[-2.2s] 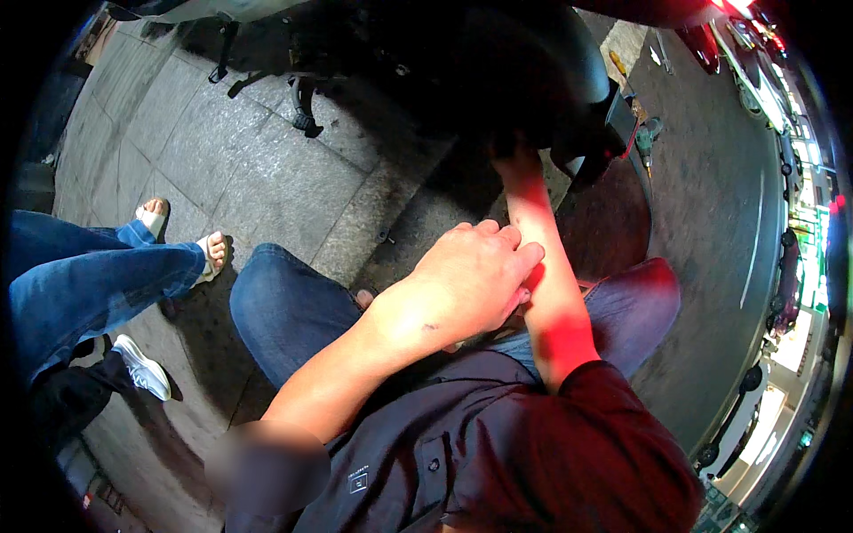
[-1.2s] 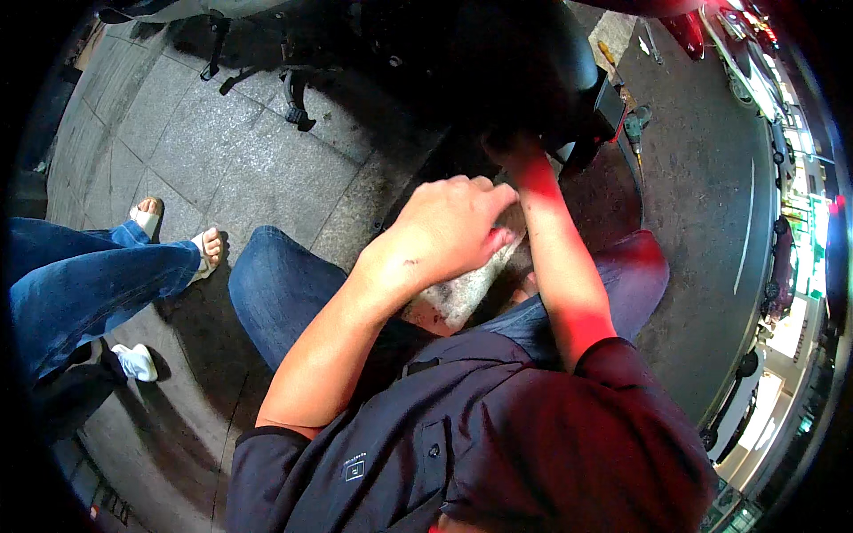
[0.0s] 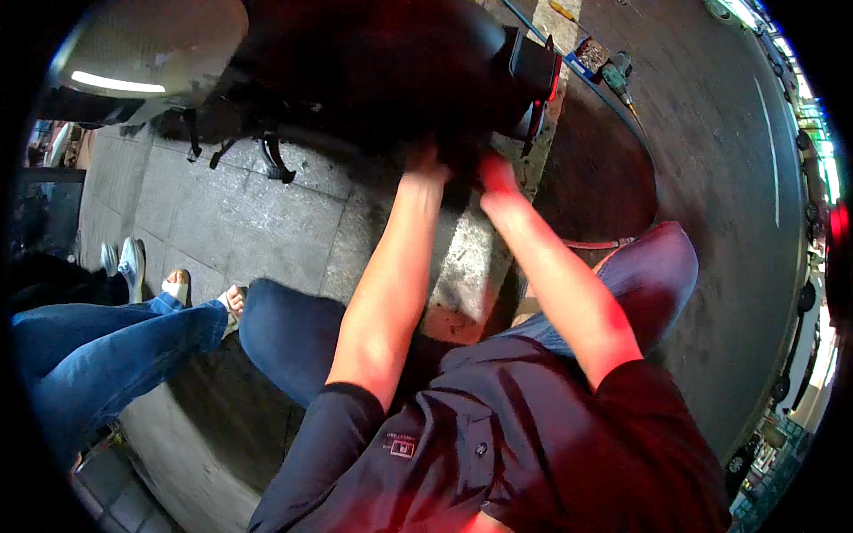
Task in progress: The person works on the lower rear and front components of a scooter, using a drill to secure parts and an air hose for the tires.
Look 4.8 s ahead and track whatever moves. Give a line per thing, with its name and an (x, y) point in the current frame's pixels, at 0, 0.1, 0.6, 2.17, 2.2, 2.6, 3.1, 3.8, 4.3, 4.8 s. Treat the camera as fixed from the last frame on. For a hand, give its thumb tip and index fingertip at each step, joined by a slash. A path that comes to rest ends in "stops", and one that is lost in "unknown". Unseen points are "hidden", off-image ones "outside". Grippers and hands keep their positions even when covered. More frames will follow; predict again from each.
small tire valve cap: hidden hidden hidden (450, 129) (437, 126) (299, 195) (360, 151) hidden hidden hidden
left hand: (437, 108)/(455, 100) (433, 100)/(456, 90) (437, 100)/(454, 92) (422, 117)/(436, 112) (411, 119)/(425, 113) (283, 202)/(290, 173) (332, 156)/(353, 140) (439, 133)/(443, 122) (471, 128)/(454, 89) (480, 121)/(465, 98)
right hand: (479, 137)/(471, 140) (489, 152)/(481, 157) (486, 195)/(489, 194) (473, 203)/(473, 179) (467, 201)/(464, 175) (383, 171)/(373, 144) (378, 148)/(390, 136) (460, 207)/(449, 174) (506, 217)/(497, 183) (487, 215)/(484, 185)

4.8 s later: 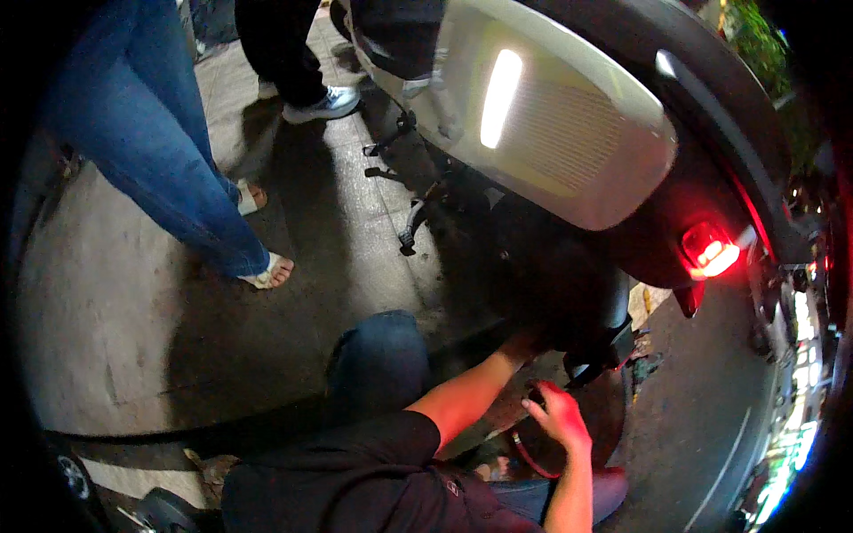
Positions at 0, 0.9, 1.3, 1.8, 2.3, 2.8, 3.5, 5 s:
left hand: (555, 342)/(558, 320) (547, 328)/(558, 326) (543, 317)/(556, 316) (528, 312)/(541, 313) (526, 306)/(540, 311) (546, 316)/(564, 318) (542, 311)/(555, 316) (539, 318)/(552, 319)
right hand: (531, 403)/(542, 385) (531, 375)/(546, 359) (542, 335)/(554, 322) (541, 326)/(549, 315) (541, 316)/(553, 309) (559, 333)/(570, 323) (548, 319)/(561, 310) (547, 326)/(558, 317)

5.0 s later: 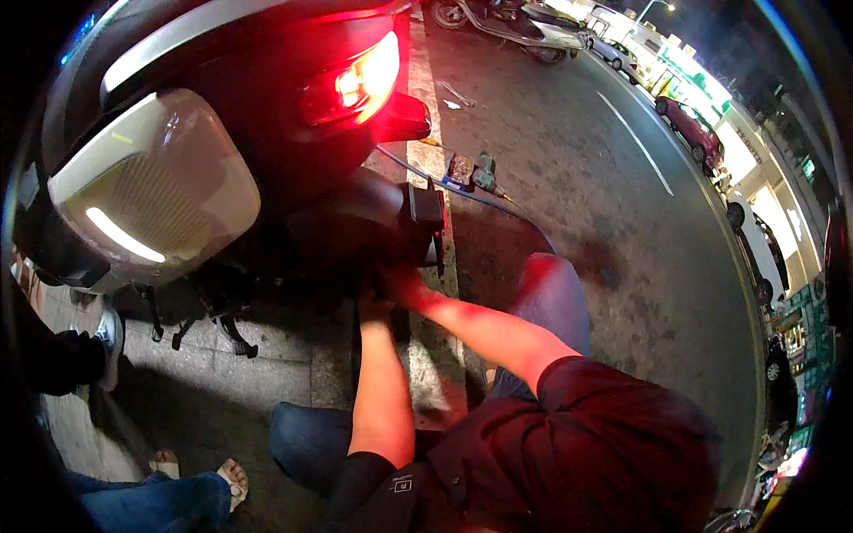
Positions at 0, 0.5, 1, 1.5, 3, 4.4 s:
blue air hose with red end: (536, 229) (536, 229) (536, 229) (536, 229) (645, 302) outside
left hand: (369, 265)/(377, 252) (373, 263)/(383, 250) (368, 259)/(378, 249) (367, 259)/(375, 251) (478, 270)/(476, 298) unknown
right hand: (376, 265)/(374, 250) (381, 269)/(379, 260) (404, 307)/(395, 291) (523, 243)/(525, 236) (665, 270)/(662, 284) outside

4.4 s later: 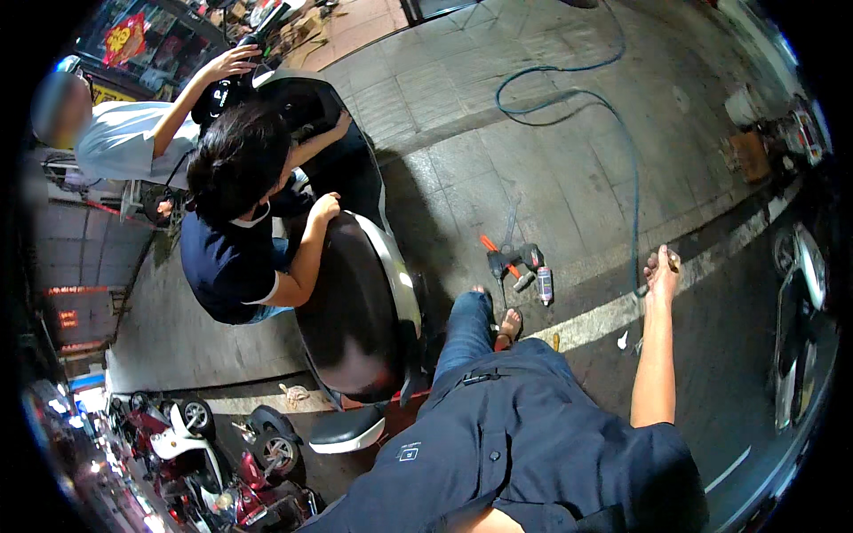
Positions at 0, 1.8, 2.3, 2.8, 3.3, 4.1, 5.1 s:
blue air hose with red end: (645, 286) outside (366, 41) (350, 77) (364, 115) stops
scooter front wheel with black tire: hidden (341, 138) (341, 138) (341, 138) (336, 139) (334, 132) (334, 117)
right hand: (666, 246)/(664, 251) outside (344, 45)/(341, 46) (356, 83)/(353, 87) (322, 117)/(309, 120) (315, 119)/(298, 126) (323, 109)/(306, 113)

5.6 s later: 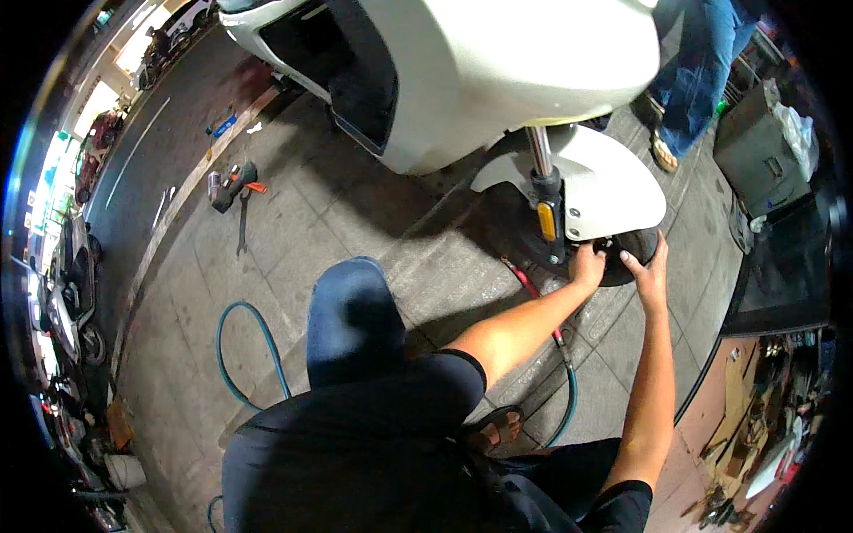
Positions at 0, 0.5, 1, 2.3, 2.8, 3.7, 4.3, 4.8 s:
blue air hose with red end: (530, 288) (530, 288) (530, 288) (530, 288) (530, 288) (586, 278) (614, 264) (610, 264)
left hand: (602, 253)/(594, 240) (591, 249)/(593, 236) (598, 243)/(601, 236) (612, 240)/(613, 251) (595, 245)/(590, 242) (592, 247)/(598, 227) (589, 262)/(592, 222) (593, 256)/(593, 219)
right hand: (624, 253)/(657, 229) (633, 253)/(642, 253) (596, 244)/(589, 243) (602, 239)/(593, 232) (477, 303)/(483, 303) (580, 276)/(587, 278) (610, 267)/(615, 270) (607, 266)/(610, 263)

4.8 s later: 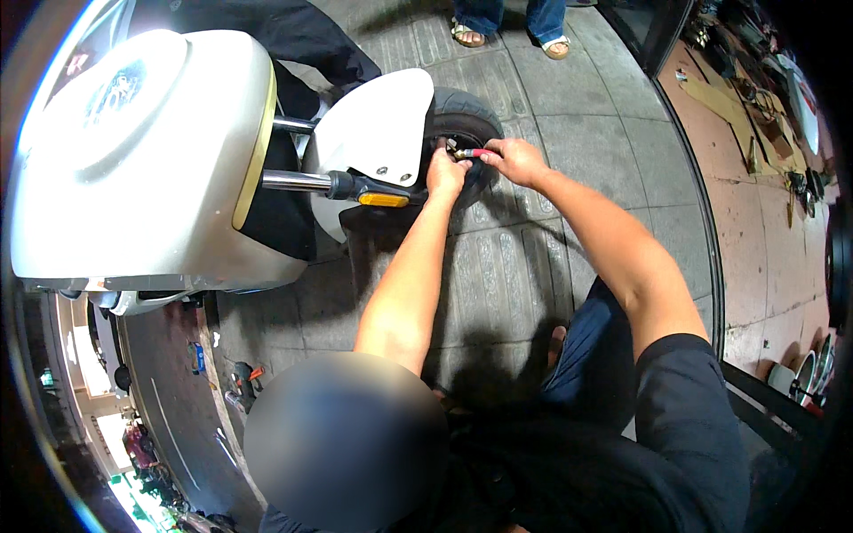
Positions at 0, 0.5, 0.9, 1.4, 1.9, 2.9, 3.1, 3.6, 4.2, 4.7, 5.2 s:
blue air hose with red end: (482, 155) (477, 155) (477, 152) (475, 152) (474, 151) (474, 150) (471, 149) (493, 161) (581, 236) stops
small tire valve cap: hidden hidden hidden hidden hidden hidden hidden hidden hidden (487, 271) (467, 204)
left hand: (470, 163)/(440, 140) (466, 162)/(435, 141) (465, 161)/(436, 138) (469, 161)/(440, 141) (463, 160)/(449, 156) (463, 158)/(451, 157) (460, 155)/(449, 154) (466, 163)/(444, 141) (492, 343)/(487, 339) (493, 271)/(491, 267) (456, 199)/(459, 198)
right hand: (483, 158)/(486, 152) (480, 157)/(484, 153) (479, 154)/(484, 149) (479, 153)/(487, 149) (475, 154)/(487, 149) (471, 152)/(486, 152) (469, 150)/(484, 149) (476, 168)/(491, 161) (482, 115)/(492, 85) (484, 126)/(499, 103) (463, 204)/(465, 203)

